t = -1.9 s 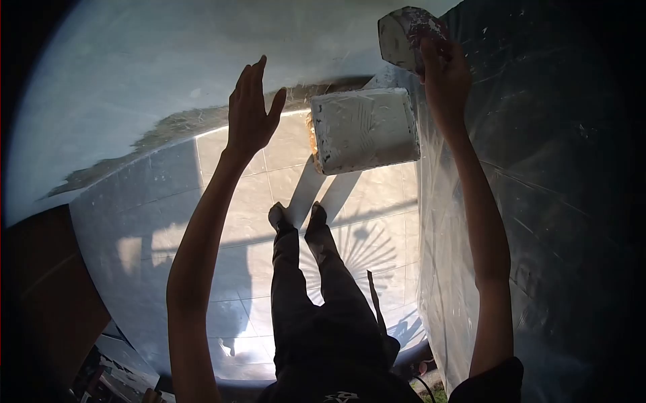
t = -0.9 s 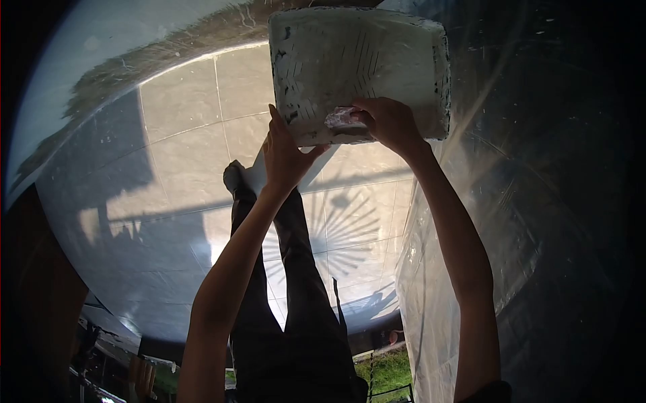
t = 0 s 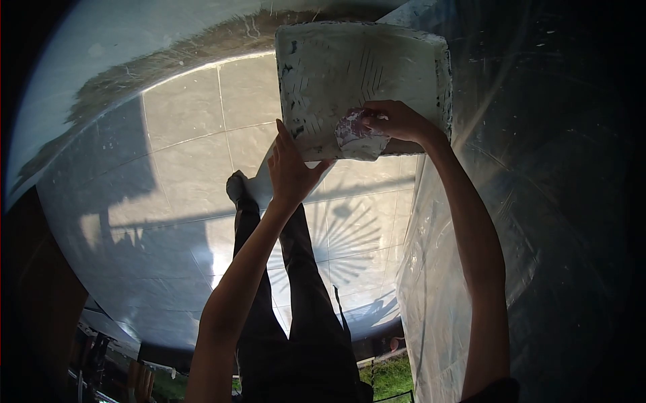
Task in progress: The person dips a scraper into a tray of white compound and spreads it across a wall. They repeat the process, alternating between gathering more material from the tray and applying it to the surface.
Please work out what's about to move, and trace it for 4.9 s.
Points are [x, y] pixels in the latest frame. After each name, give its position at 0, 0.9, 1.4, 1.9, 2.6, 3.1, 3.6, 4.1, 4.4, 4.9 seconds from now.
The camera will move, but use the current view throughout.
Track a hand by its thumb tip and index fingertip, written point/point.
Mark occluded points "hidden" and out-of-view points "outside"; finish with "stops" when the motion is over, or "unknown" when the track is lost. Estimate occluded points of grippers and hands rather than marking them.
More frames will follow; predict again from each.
red plastic scraper: [360, 134] [433, 59] hidden hidden hidden hidden hidden hidden hidden hidden
left hand: [330, 160]/[276, 121] [264, 114]/[206, 62] unknown
right hand: [362, 123]/[359, 118] [455, 36]/[428, 37] unknown

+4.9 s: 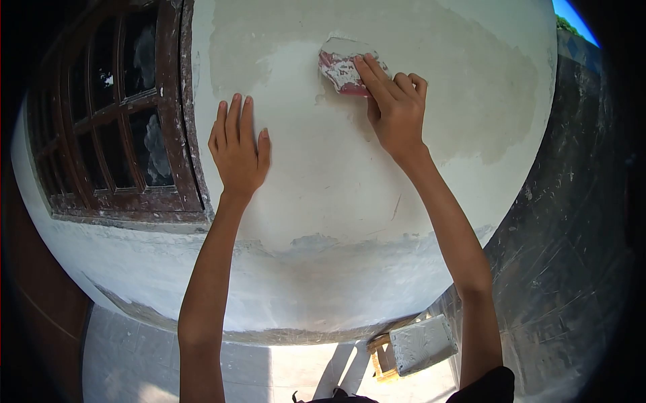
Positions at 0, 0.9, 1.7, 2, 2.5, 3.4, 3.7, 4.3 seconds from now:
red plastic scraper: [349, 66] [338, 69] [324, 90] [317, 151] [332, 169] [344, 133] [361, 86] [337, 100]
right hand: [367, 90]/[355, 65] [357, 92]/[345, 66] [340, 108]/[333, 85] [344, 162]/[327, 143] [351, 181]/[336, 164] [352, 143]/[354, 135] [375, 90]/[383, 99] [347, 102]/[356, 94]

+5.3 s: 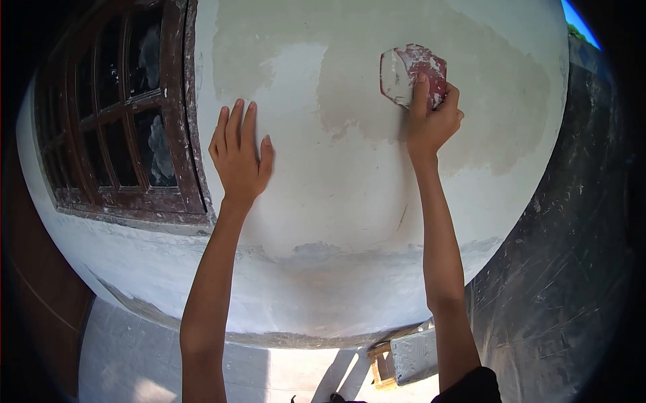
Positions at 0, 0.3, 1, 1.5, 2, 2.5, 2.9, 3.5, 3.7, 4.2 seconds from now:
red plastic scraper: [412, 77] [405, 60] [409, 79] [462, 99] [399, 110] [350, 78] [468, 91] [407, 52] [462, 74] [413, 72]
right hand: [417, 78]/[431, 85] [414, 61]/[419, 68] [420, 78]/[423, 85] [465, 98]/[469, 107] [406, 114]/[419, 116] [351, 82]/[369, 80] [473, 89]/[478, 100] [413, 54]/[424, 59] [471, 73]/[473, 82] [421, 73]/[433, 77]

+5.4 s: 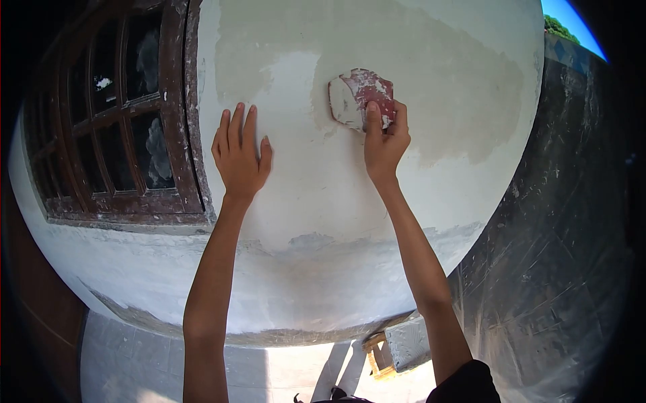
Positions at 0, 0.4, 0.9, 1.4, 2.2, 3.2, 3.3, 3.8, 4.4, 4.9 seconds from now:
red plastic scraper: [360, 100] [424, 120] [360, 81] [427, 120] [459, 289] [429, 346] [429, 347] [423, 354] stops
right hand: [369, 104]/[375, 105] [432, 122]/[430, 130] [370, 80]/[379, 86] [445, 121]/[442, 130] [469, 286]/[466, 289] [432, 346]/[433, 342] [432, 346]/[432, 342] [428, 351]/[425, 349] [424, 354]/[421, 353] [423, 347]/[421, 347]

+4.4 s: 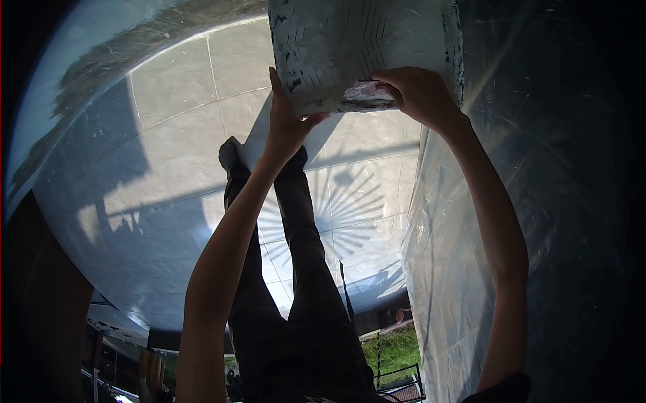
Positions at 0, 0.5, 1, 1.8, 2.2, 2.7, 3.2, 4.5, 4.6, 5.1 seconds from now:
red plastic scraper: [368, 93] [380, 80] [389, 58] hidden hidden hidden hidden hidden hidden hidden
right hand: [380, 88]/[372, 78] [386, 65]/[380, 60] [398, 37]/[389, 46] unknown

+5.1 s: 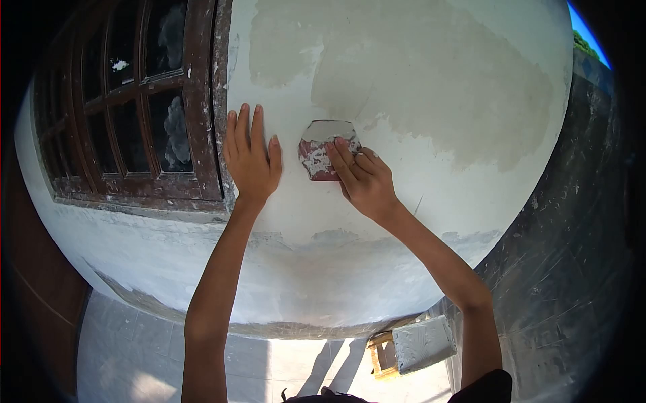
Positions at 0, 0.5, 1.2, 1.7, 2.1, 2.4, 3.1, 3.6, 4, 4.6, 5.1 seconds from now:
red plastic scraper: [328, 150] [316, 93] [301, 128] [332, 61] [343, 92] [348, 121] [358, 87] [354, 81] [432, 81] [426, 74] [355, 72]
left hand: [271, 138]/[259, 108] [269, 138]/[258, 108] [260, 133]/[252, 103] stops
right hand: [346, 164]/[332, 145] [330, 115]/[316, 91] [320, 146]/[307, 122] [351, 81]/[340, 55] [369, 109]/[354, 86] [359, 138]/[357, 116] [365, 90]/[372, 86] [365, 83]/[373, 85] [438, 80]/[438, 91] [432, 76]/[434, 86] [363, 75]/[373, 76]

